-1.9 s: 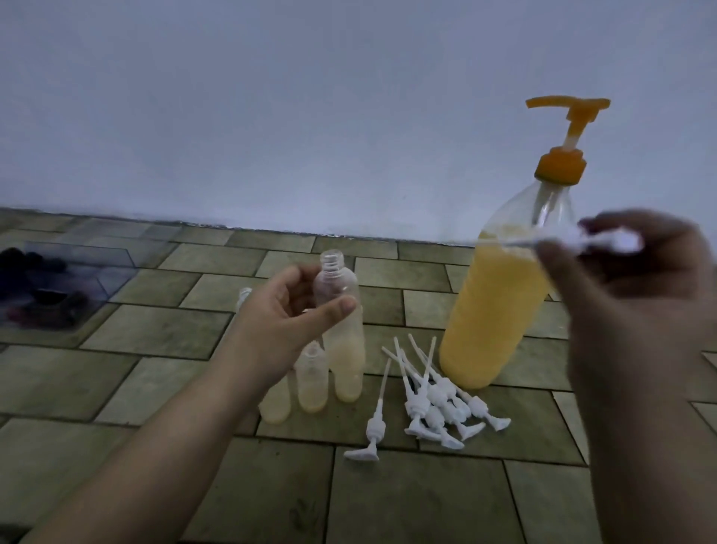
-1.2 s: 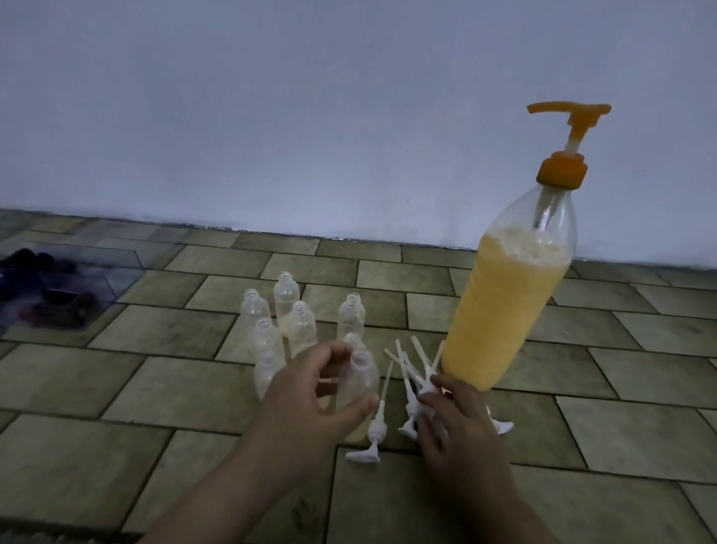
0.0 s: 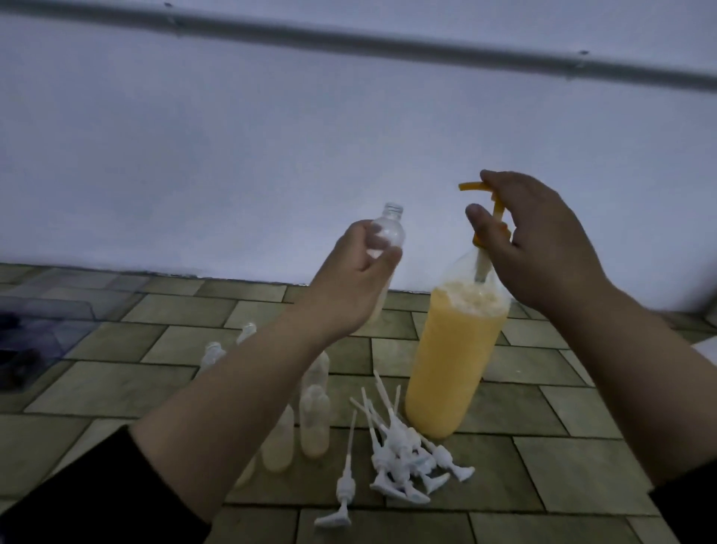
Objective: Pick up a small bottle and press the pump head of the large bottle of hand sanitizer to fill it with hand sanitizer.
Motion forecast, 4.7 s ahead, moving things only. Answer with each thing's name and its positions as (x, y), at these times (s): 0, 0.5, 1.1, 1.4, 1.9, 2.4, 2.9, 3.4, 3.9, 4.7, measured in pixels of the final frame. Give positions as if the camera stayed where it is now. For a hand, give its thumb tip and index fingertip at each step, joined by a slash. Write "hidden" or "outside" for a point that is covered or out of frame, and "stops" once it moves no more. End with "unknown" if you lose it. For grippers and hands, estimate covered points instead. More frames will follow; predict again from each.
small clear plastic bottle: (379, 256) (427, 221) (439, 227) (438, 206) (441, 220) (446, 222) (449, 215) (448, 209) (450, 207) (444, 215)
left hand: (396, 239)/(387, 223) (442, 225)/(431, 194) (448, 241)/(446, 199) (448, 222)/(443, 177) (448, 234)/(446, 190) (450, 236)/(451, 198) (450, 230)/(453, 193) (449, 223)/(451, 185) (452, 222)/(456, 185) (447, 230)/(454, 192)
right hand: (473, 204)/(484, 168) (484, 195)/(478, 176) (504, 208)/(481, 199) (499, 188)/(478, 182) (498, 210)/(479, 201) (488, 209)/(479, 204) (497, 203)/(480, 202) (494, 195)/(481, 195) (493, 200)/(488, 187) (494, 206)/(482, 194)

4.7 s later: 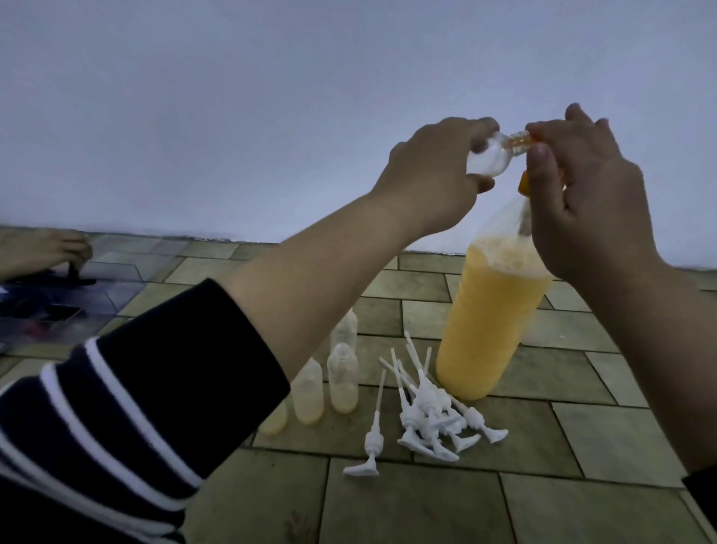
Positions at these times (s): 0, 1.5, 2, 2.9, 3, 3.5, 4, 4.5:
small clear plastic bottle: (484, 158) (498, 168) (493, 165) (503, 148) (502, 144) (365, 220) (339, 302) (338, 314)
large sanitizer bottle with orange pump: (495, 292) (504, 292) (500, 293) (509, 296) stops
left hand: (487, 175)/(496, 129) (493, 183)/(503, 145) (490, 180)/(497, 148) (493, 166)/(498, 128) (493, 160)/(499, 119) (380, 221)/(367, 197) (342, 303)/(341, 281) (335, 312)/(339, 286)
right hand: (546, 140)/(532, 129) (564, 139)/(529, 154) (556, 137)/(526, 148) (567, 106)/(528, 144) (568, 91)/(547, 151) (559, 124)/(549, 107) (560, 127)/(550, 106) (561, 125)/(552, 102)

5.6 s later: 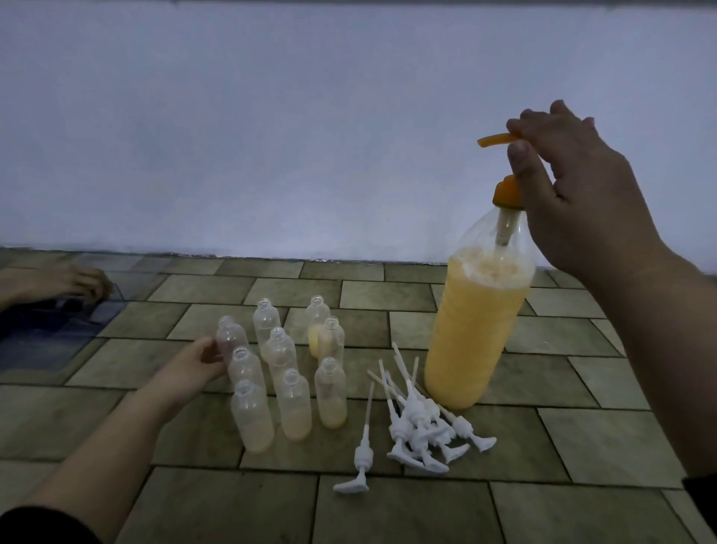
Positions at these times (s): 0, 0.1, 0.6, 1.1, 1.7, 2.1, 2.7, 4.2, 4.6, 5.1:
small clear plastic bottle: (231, 342) (225, 339) (214, 228) (430, 179) (443, 175) (450, 166) (460, 162) (458, 160) (455, 177) (456, 175)
left hand: (238, 364)/(240, 348) (232, 359)/(232, 346) (231, 232)/(226, 210) (432, 196)/(423, 170) (442, 196)/(434, 168) (447, 184)/(443, 143) (459, 180)/(454, 139) (455, 176)/(445, 148) (452, 190)/(444, 161) (453, 191)/(446, 159)
right hand: (520, 142)/(513, 118) (519, 147)/(512, 119) (524, 143)/(508, 127) (521, 146)/(507, 129) (516, 150)/(506, 128) (511, 162)/(505, 130) (522, 143)/(510, 131) (546, 108)/(517, 157) (514, 152)/(501, 146) (514, 152)/(502, 145)

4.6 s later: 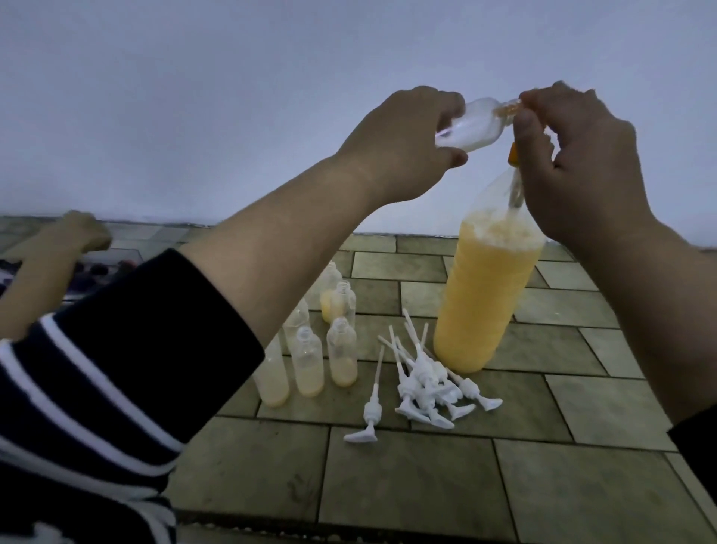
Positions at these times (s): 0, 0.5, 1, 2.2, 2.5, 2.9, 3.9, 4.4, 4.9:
small clear plastic bottle: (468, 127) (470, 124) (465, 124) (476, 115) (470, 133) (471, 136) (474, 136) (440, 113) (237, 250)
left hand: (466, 145)/(458, 116) (466, 145)/(461, 113) (461, 144)/(458, 116) (469, 136)/(465, 107) (463, 158)/(463, 127) (466, 162)/(461, 136) (464, 158)/(459, 137) (440, 136)/(430, 107) (262, 252)/(245, 235)
right hand: (532, 99)/(519, 97) (531, 101)/(520, 96) (547, 95)/(517, 102) (538, 91)/(526, 88) (534, 116)/(520, 105) (546, 119)/(521, 100) (548, 117)/(527, 101) (554, 55)/(533, 85) (537, 98)/(540, 74)

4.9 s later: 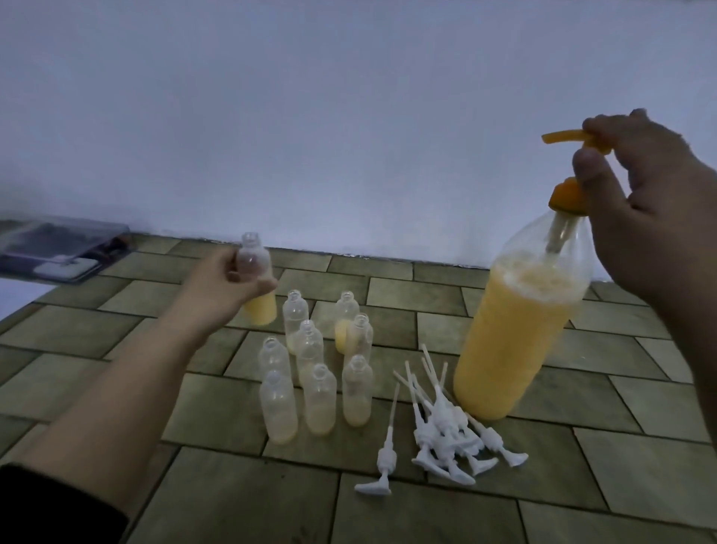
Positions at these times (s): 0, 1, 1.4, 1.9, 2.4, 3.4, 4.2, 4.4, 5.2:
small clear plastic bottle: (257, 280) (260, 336) stops
small clear plastic bottle: (296, 317) (296, 317) (296, 316) (310, 242) (453, 204) (520, 175) (530, 157) (525, 174) (517, 155)
left hand: (281, 282)/(264, 262) (260, 272)/(252, 250) (297, 327)/(299, 295) (321, 229)/(303, 210) (472, 184)/(454, 176) (523, 188)/(528, 136) (525, 171)/(529, 132) (520, 188)/(526, 148) (512, 166)/(523, 122)
right hand: (591, 147)/(591, 120) (589, 149)/(594, 120) (596, 146)/(594, 117) (582, 149)/(586, 122) (577, 157)/(582, 124) (574, 181)/(580, 144) (581, 156)/(584, 123) (575, 177)/(579, 139) (584, 144)/(579, 126)

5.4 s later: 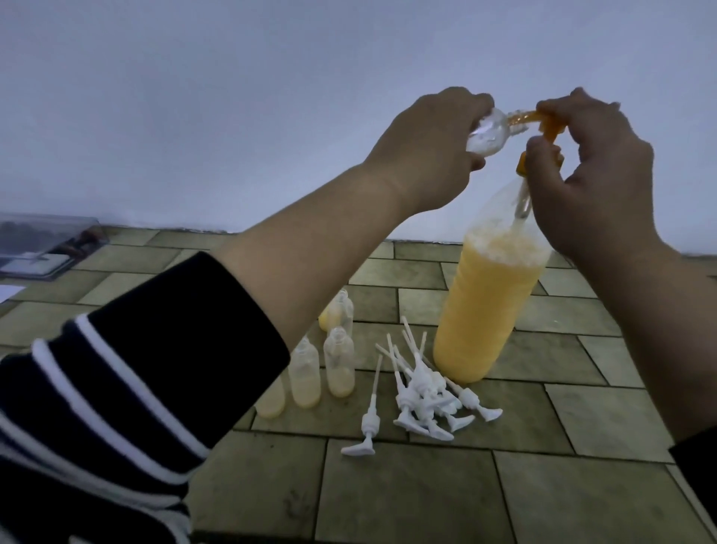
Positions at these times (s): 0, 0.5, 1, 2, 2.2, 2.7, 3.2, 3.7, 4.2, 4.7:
small clear plastic bottle: (486, 135) (488, 135) (485, 137) (485, 143) (471, 143) (331, 203) (294, 285) (297, 300) stops
left hand: (479, 148)/(487, 111) (485, 146)/(488, 108) (484, 151)/(485, 113) (494, 156)/(494, 114) (481, 159)/(478, 121) (350, 201)/(335, 185) (307, 293)/(293, 275) (300, 274)/(292, 254) (241, 365)/(239, 339) (257, 362)/(264, 336)
right hand: (542, 135)/(542, 103) (540, 137)/(540, 106) (533, 134)/(534, 109) (551, 143)/(542, 113) (531, 137)/(528, 110) (532, 137)/(541, 85) (527, 145)/(544, 86) (524, 148)/(543, 88) (522, 130)/(548, 80) (523, 129)/(543, 78)

